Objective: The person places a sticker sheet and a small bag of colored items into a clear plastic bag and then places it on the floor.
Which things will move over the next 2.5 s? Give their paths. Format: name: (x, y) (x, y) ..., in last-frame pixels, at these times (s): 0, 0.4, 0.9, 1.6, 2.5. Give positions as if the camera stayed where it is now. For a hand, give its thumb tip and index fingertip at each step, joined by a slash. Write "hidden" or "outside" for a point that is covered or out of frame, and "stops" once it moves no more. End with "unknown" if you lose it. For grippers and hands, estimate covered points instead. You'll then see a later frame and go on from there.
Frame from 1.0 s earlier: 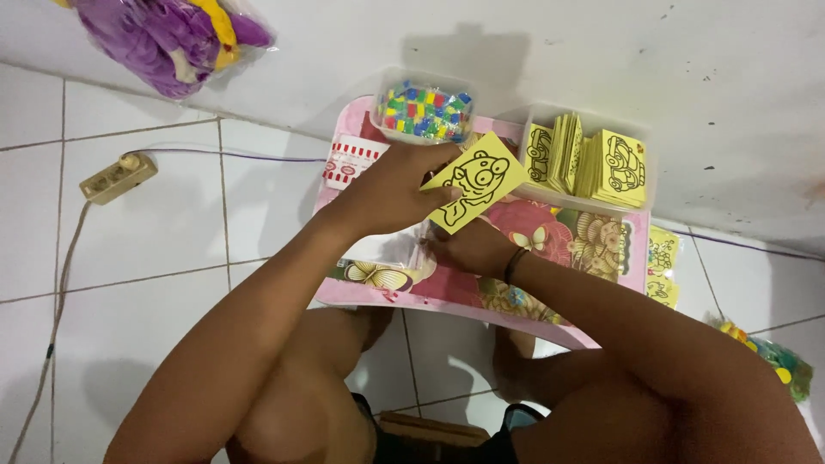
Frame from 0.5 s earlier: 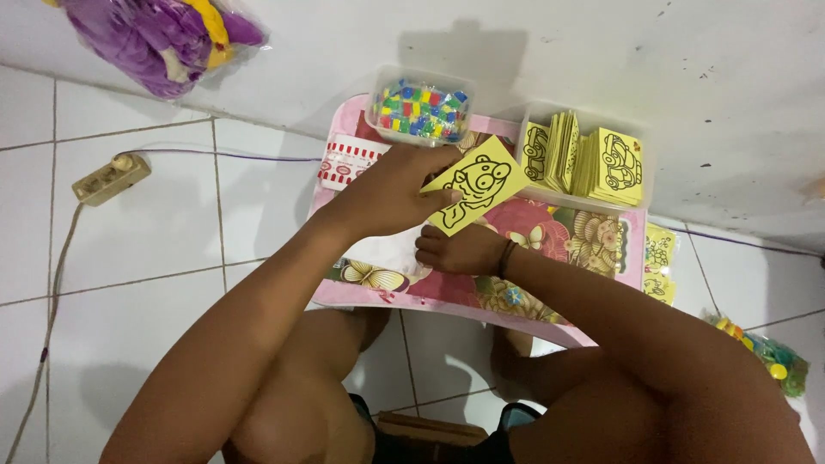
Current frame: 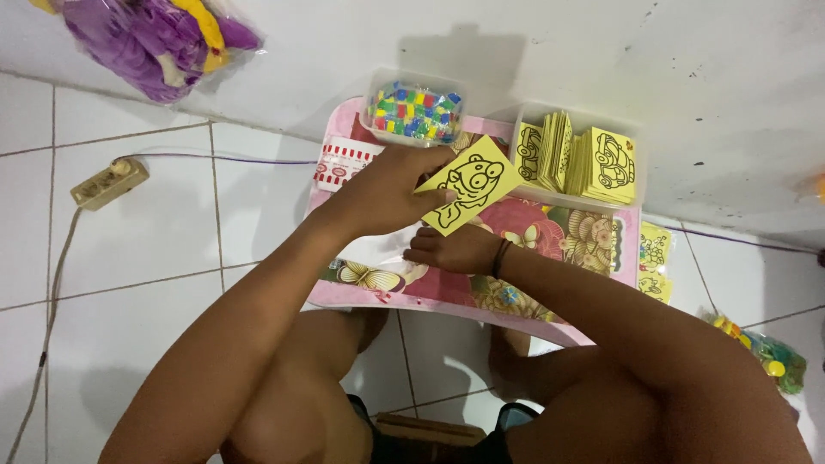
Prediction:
yellow fish sticker sheet: (469, 184) (471, 185) (481, 174) (481, 175) (481, 165)
left hand: (437, 194)/(461, 152) (443, 196)/(464, 163) (454, 183)/(466, 167) (455, 183)/(466, 162) (455, 175)/(463, 162)
right hand: (427, 252)/(421, 254) (431, 237)/(409, 247) (422, 260)/(422, 259) (434, 245)/(412, 258) (446, 264)/(449, 261)

